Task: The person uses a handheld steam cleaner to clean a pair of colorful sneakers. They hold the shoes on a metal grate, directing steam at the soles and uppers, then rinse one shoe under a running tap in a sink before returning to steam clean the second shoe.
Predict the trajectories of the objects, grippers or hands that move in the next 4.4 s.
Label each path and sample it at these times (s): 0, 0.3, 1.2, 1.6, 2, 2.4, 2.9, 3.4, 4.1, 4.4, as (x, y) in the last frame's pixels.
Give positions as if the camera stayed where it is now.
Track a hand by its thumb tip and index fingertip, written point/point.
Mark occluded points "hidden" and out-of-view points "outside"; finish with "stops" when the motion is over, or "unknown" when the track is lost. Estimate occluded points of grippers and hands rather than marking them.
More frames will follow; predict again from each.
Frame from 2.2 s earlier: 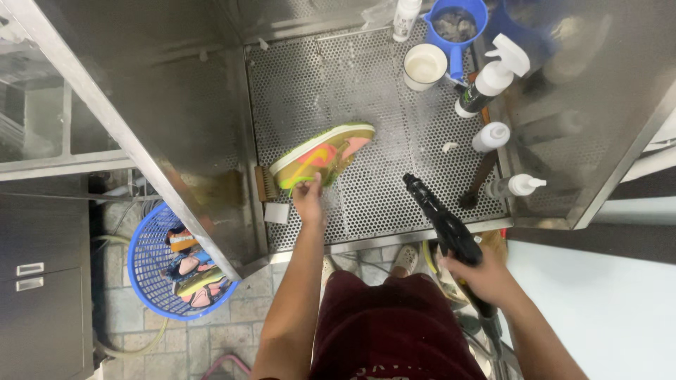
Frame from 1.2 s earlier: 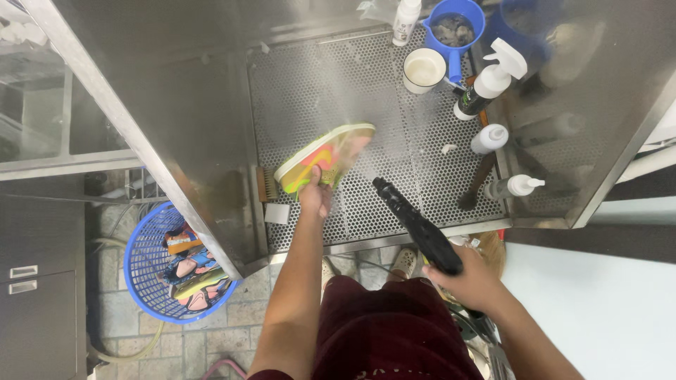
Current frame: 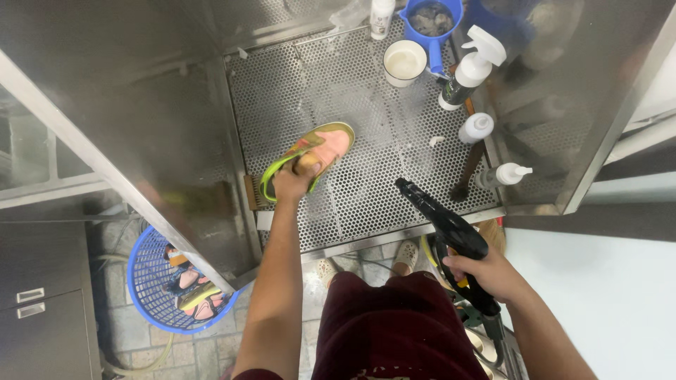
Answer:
olive, coral and lime sneaker: (311, 156) (311, 155) (317, 179) (317, 182) (301, 174) (320, 156) stops
black steam cleaner gun: (451, 227) (452, 225) (439, 242) (435, 244) (431, 251) (423, 252) (434, 245) (429, 243) stops
left hand: (317, 165)/(295, 156) (319, 167)/(299, 159) (362, 159)/(339, 152) (345, 210)/(346, 177) (317, 171)/(315, 158) (334, 151)/(334, 144) (292, 141)/(317, 136) stops
right hand: (446, 262)/(450, 256) (446, 261)/(453, 260) (439, 278)/(442, 276) (434, 280)/(438, 274) (434, 289)/(438, 285) (424, 293)/(429, 287) (435, 283)/(440, 280) (428, 281)/(435, 277) (427, 279)/(433, 271) (427, 278)/(434, 270)

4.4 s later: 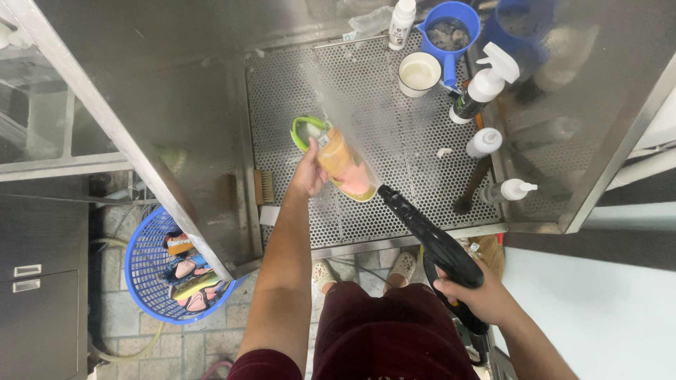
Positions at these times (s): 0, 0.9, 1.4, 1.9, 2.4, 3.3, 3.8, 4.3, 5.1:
black steam cleaner gun: (441, 247) (441, 251) (446, 254) (459, 251) (443, 260) (447, 259) (437, 254) (445, 252) (443, 247)
left hand: (311, 138)/(335, 140) (288, 137)/(330, 131) (294, 138)/(331, 131) (332, 146)/(336, 138) (348, 143)/(345, 134) (348, 145)/(356, 144) (348, 143)/(356, 143) (362, 166)/(363, 155) (361, 154)/(361, 146)
right hand: (436, 285)/(443, 278) (438, 290)/(446, 283) (442, 294)/(447, 285) (454, 294)/(457, 282) (444, 299)/(449, 296) (445, 297)/(449, 292) (435, 292)/(442, 290) (439, 290)/(444, 284) (436, 282)/(442, 285)

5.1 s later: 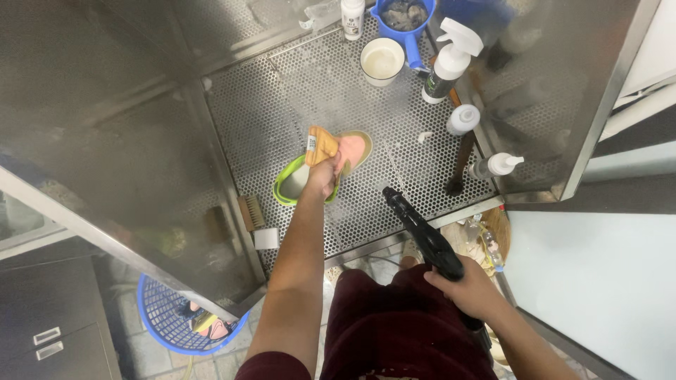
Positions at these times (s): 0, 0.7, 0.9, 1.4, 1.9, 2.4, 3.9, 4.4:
olive, coral and lime sneaker: (322, 165) (321, 166) (321, 165) (321, 166) (320, 166) (320, 166) (318, 170) (325, 181)
black steam cleaner gun: (430, 241) (420, 233) (421, 233) (419, 234) (418, 233) (418, 231) (441, 241) (436, 241)
left hand: (339, 154)/(337, 146) (338, 163)/(335, 147) (338, 163)/(335, 145) (337, 157)/(336, 146) (336, 158)/(333, 147) (336, 159)/(333, 147) (333, 181)/(321, 157) (314, 190)/(294, 166)
right hand: (427, 278)/(435, 278) (417, 268)/(425, 264) (418, 268)/(424, 262) (416, 268)/(426, 267) (414, 267)/(423, 265) (416, 268)/(426, 264) (438, 277)/(442, 273) (434, 278)/(439, 273)

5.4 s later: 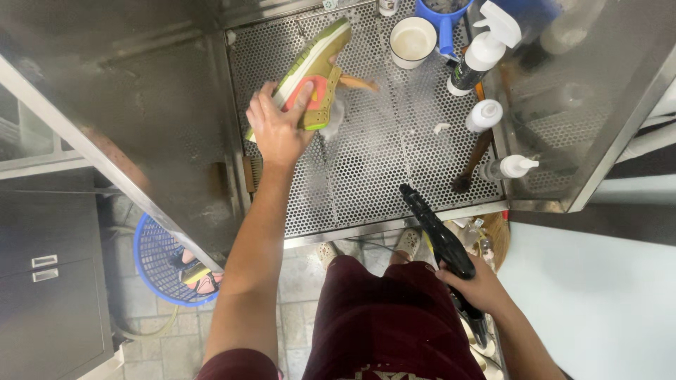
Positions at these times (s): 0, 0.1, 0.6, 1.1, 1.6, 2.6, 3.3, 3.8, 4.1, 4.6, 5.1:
olive, coral and lime sneaker: (306, 82) (307, 75) (315, 105) (313, 149) (313, 131) (303, 126) (301, 126) (301, 124) (303, 125) (298, 141) (309, 158)
black steam cleaner gun: (444, 240) (444, 240) (439, 238) (444, 234) (445, 238) (412, 197) (408, 198) (400, 208) (406, 203) (428, 214) (437, 219)
left hand: (315, 116)/(310, 83) (315, 114)/(308, 81) (290, 113)/(285, 100) (314, 146)/(263, 149) (300, 132)/(298, 121) (299, 138)/(300, 114) (298, 138)/(299, 114) (300, 136)/(299, 114) (300, 135)/(299, 113) (289, 127)/(290, 123) (304, 148)/(299, 149)
right hand: (438, 275)/(443, 269) (437, 275)/(442, 271) (434, 275)/(440, 271) (438, 270)/(444, 263) (439, 275)/(444, 269) (406, 230)/(414, 239) (401, 232)/(411, 236) (395, 244)/(403, 245) (400, 237)/(408, 239) (420, 250)/(427, 245) (430, 253)/(438, 246)

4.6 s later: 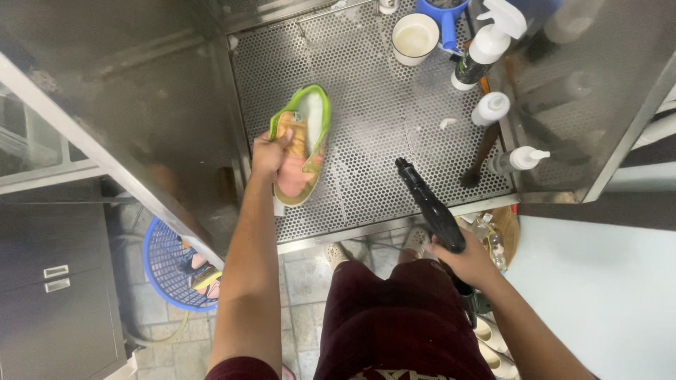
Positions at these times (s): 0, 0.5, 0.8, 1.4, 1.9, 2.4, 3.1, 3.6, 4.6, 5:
olive, coral and lime sneaker: (300, 145) (312, 161) (314, 165) (306, 151) (300, 170) (284, 191) (253, 325) (139, 333) (143, 136) (151, 151)
black steam cleaner gun: (436, 212) (445, 217) (442, 225) (440, 220) (425, 172) (397, 124) (389, 123) (389, 123) hidden hidden
left hand: (290, 130)/(291, 126) (307, 151)/(301, 152) (304, 163)/(300, 169) (287, 159)/(318, 145) (290, 179)/(293, 175) (267, 192)/(273, 193) (219, 325)/(233, 319) (47, 367)/(85, 347) (135, 347)/(152, 339) (142, 328)/(155, 324)
right hand: (429, 249)/(436, 244) (439, 251)/(446, 244) (437, 257)/(443, 251) (435, 250)/(440, 244) (423, 195)/(428, 197) (402, 152)/(435, 118) (304, 278)/(291, 268) (197, 333)/(191, 322) (140, 133)/(168, 133) (161, 161)/(162, 132)

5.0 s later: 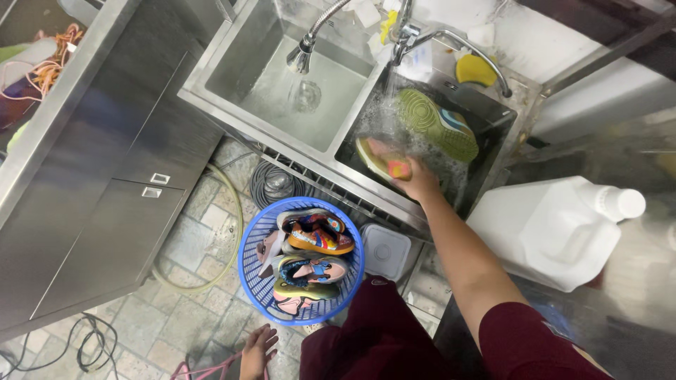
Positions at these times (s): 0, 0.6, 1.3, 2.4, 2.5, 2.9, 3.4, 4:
olive, coral and lime sneaker: (389, 164) (402, 157) (405, 162) (415, 160) (418, 160) (421, 176) (439, 222) (439, 222)
left hand: (267, 325)/(269, 320) (281, 332)/(279, 328) (290, 336)/(287, 333) (287, 348)/(283, 346) (287, 350)/(283, 347) (273, 352)/(269, 348) (250, 351)/(248, 345) (279, 336)/(264, 321)
right hand: (394, 182)/(413, 156) (393, 182)/(407, 168) (409, 179)/(430, 156) (405, 166)/(426, 152) (409, 166)/(427, 149) (444, 187)/(454, 178) (414, 354)/(422, 349) outside/(341, 379)

